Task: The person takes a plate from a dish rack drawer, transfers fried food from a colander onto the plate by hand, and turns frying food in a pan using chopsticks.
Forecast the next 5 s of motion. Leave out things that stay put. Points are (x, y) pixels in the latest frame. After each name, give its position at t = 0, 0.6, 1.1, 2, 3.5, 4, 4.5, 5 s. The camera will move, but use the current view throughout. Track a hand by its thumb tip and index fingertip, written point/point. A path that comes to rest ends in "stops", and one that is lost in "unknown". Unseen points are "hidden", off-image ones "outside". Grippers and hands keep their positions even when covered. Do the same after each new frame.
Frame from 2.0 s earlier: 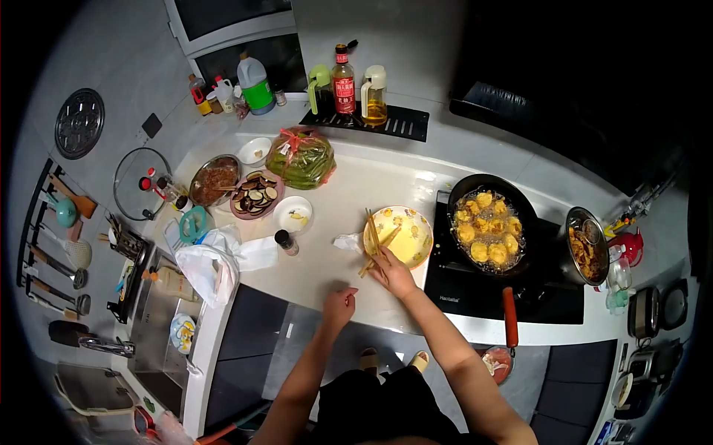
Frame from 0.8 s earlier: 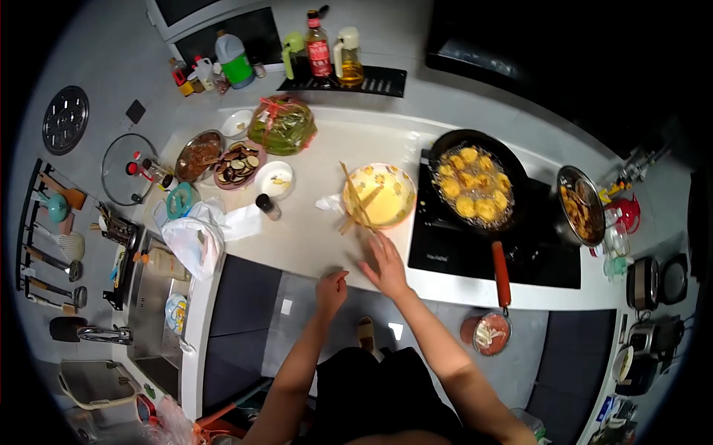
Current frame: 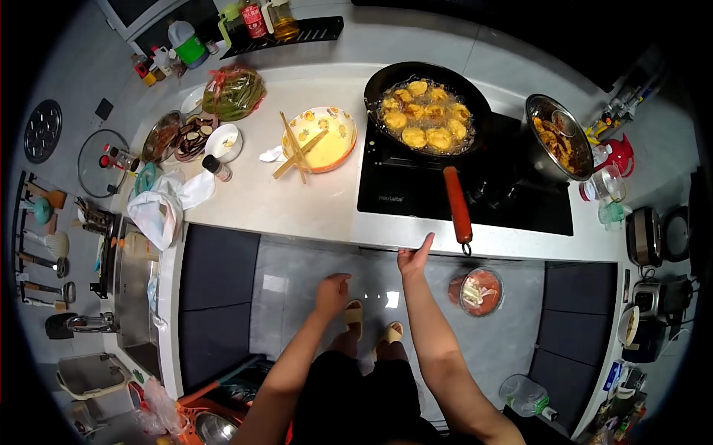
black dish rack drawer: hidden (459, 258) (455, 279) (454, 305) stops
left hand: (344, 284)/(350, 278) (360, 286)/(367, 274) (397, 322)/(395, 305) (392, 363)/(393, 353) (418, 286)/(417, 285) (434, 283)/(430, 280) (432, 276)/(430, 273) (416, 283)/(418, 284)
right hand: (434, 233)/(418, 229) (439, 268)/(422, 273) (467, 310)/(465, 311) (453, 332)/(450, 333) (440, 314)/(437, 315) stops

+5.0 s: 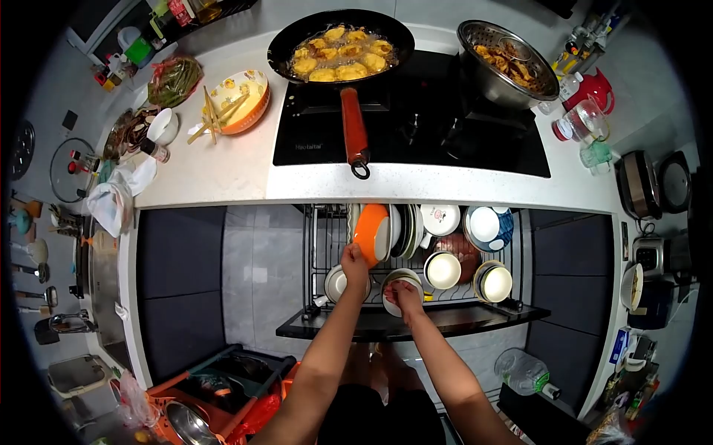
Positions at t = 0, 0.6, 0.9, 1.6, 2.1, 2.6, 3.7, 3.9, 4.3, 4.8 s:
white and orange duck-pattern plate: (372, 234) (376, 265) (404, 286) (544, 226) (536, 195) (518, 176) (531, 162) (542, 157) stops
golden fried fritter: hidden hidden hidden hidden hidden hidden hidden hidden (515, 71) (535, 71)
left hand: (354, 243)/(359, 245) (360, 289)/(362, 291) (403, 338)/(403, 332) (491, 262)/(492, 246) (492, 215)/(493, 198) (486, 195)/(488, 184) (523, 172)/(516, 163) (524, 134)/(519, 130) (517, 84)/(525, 74) (533, 74)/(534, 63)
right hand: (393, 282)/(389, 284) (404, 285)/(399, 282) (429, 312)/(431, 293) (557, 267)/(559, 245) (552, 233)/(551, 216) (535, 216)/(537, 200) (557, 180)/(553, 174) (569, 150)/(573, 146) (554, 95)/(550, 101) (574, 92)/(567, 91)

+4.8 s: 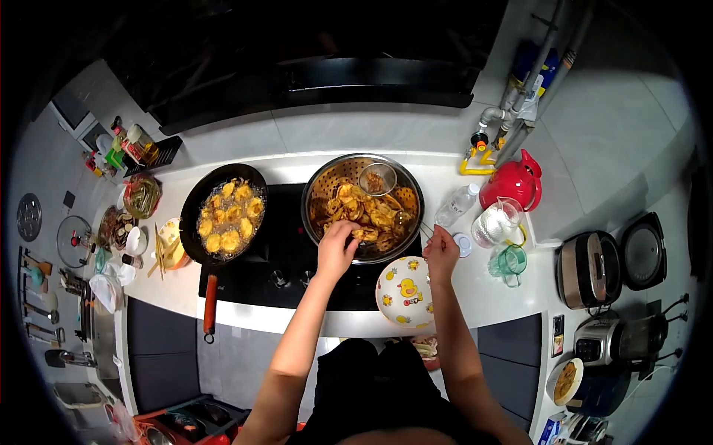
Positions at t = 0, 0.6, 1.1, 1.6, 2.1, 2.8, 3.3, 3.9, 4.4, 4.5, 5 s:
golden fried fritter: (364, 234) (396, 290) (403, 292) (403, 292) (403, 292) hidden hidden hidden hidden hidden hidden
golden fried fritter: hidden hidden hidden (340, 211) (373, 275) (398, 287) hidden hidden hidden hidden hidden
golden fried fritters: hidden hidden hidden (383, 218) (400, 267) (418, 281) hidden hidden hidden hidden hidden
golden fried fritters: hidden hidden hidden hidden hidden hidden (331, 217) (343, 227) (376, 273) (392, 290) (402, 305)
golden fried fritters: hidden hidden hidden hidden hidden hidden (363, 205) (361, 209) (408, 262) (419, 277) (425, 305)
left hand: (357, 240)/(357, 228) (388, 302)/(390, 293) (355, 235)/(353, 227) (343, 222)/(335, 208) (370, 285)/(366, 272) (389, 284)/(386, 276) (339, 236)/(332, 221) (348, 245)/(332, 219) (383, 291)/(369, 266) (397, 305)/(386, 281) (406, 322)/(404, 294)
right hand: (436, 231)/(433, 227) (435, 235)/(434, 230) (387, 237)/(385, 232) (383, 237)/(383, 229) (404, 276)/(416, 265) (410, 279)/(414, 270) (358, 215)/(370, 216) (364, 213)/(382, 207) (418, 275)/(427, 270) (428, 287)/(436, 282) (438, 303)/(442, 294)

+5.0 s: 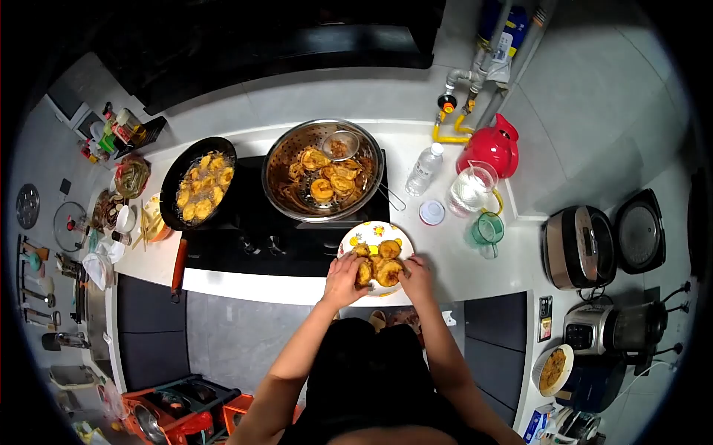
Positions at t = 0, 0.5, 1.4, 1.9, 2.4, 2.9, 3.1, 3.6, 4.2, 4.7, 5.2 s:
golden fried fritters: hidden hidden (292, 169) (352, 253) (360, 244) hidden hidden hidden hidden hidden hidden
golden fried fritters: hidden hidden (316, 160) (380, 242) (378, 240) hidden hidden hidden hidden hidden hidden
golden fried fritters: hidden hidden hidden hidden hidden hidden hidden (309, 181) (297, 186) (356, 255) (372, 253)
golden fried fritters: hidden hidden hidden hidden hidden hidden (341, 176) (338, 181) (333, 174) (389, 237) (402, 251)
left hand: (366, 288)/(363, 258) (302, 190)/(297, 182) (293, 182)/(283, 168) (347, 262)/(341, 250) (356, 251)/(356, 238) (323, 200)/(315, 184) (325, 200)/(317, 185) (312, 200)/(300, 175) (310, 203)/(290, 176) (362, 269)/(347, 244) (378, 264)/(362, 242)
right hand: (402, 270)/(406, 261) (330, 193)/(333, 189) (317, 169)/(326, 161) (389, 245)/(392, 243) (383, 241)/(389, 237) (345, 188)/(351, 180) (346, 180)/(353, 177) (348, 175)/(350, 167) (336, 181)/(351, 173) (402, 248)/(409, 240) (404, 259)/(412, 254)

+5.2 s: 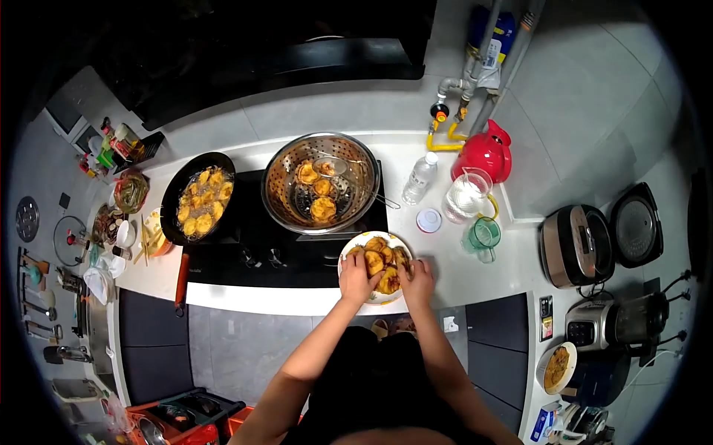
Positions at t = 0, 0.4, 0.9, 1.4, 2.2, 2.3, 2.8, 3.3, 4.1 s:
golden fried fritters: hidden hidden hidden (295, 185) (286, 194) (287, 198) (357, 269) stops
golden fried fritter: hidden hidden hidden (320, 185) (316, 188) (322, 194) (391, 267) (398, 270) hidden
left hand: (378, 273)/(362, 252) (323, 217)/(318, 205) (329, 221)/(318, 204) (301, 202)/(284, 182) (292, 207)/(275, 182) (295, 212)/(277, 186) (361, 283)/(349, 255) (359, 272)/(341, 264) (326, 234)/(323, 226)
right hand: (403, 267)/(411, 262) (353, 213)/(357, 205) (333, 193)/(338, 188) (317, 193)/(330, 195) (306, 197)/(321, 178) (311, 202)/(329, 183) (384, 274)/(399, 256) (391, 277)/(403, 260) (393, 245)/(397, 237)

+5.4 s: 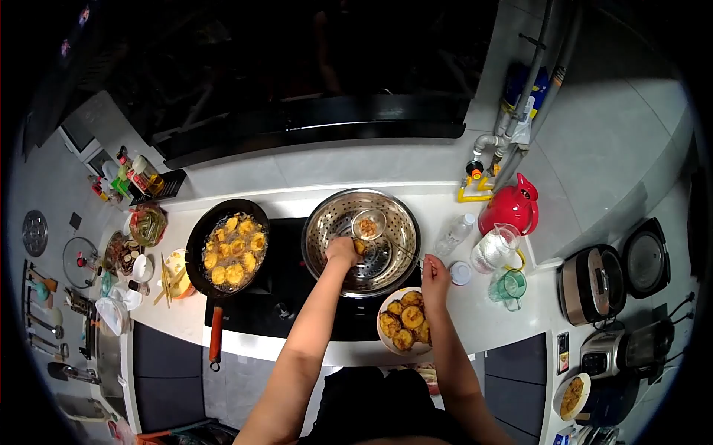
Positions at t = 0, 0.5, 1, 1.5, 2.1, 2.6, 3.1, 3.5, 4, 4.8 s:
white and orange duck-pattern plate: (409, 320) (409, 320) (409, 320) (409, 320) (415, 320) (446, 318) (452, 317) stops
golden fried fritter: (358, 246) (384, 275) (423, 337) (425, 335) (425, 335) (425, 335) (425, 335) hidden hidden hidden
left hand: (362, 262)/(347, 247) (388, 291)/(371, 267) (423, 348)/(415, 330) (396, 334)/(396, 322) (377, 317)/(379, 314) (414, 314)/(413, 311) (415, 312)/(412, 322) (380, 320)/(376, 317) (280, 365)/(265, 346) (171, 323)/(168, 320)
right hand: (427, 260)/(426, 257) (445, 274)/(451, 262) (446, 320)/(452, 316) (440, 330)/(446, 324) (446, 315)/(450, 313) (478, 314)/(475, 317) (474, 314)/(480, 305) (414, 321)/(416, 312) (282, 349)/(271, 339) (175, 334)/(178, 333)

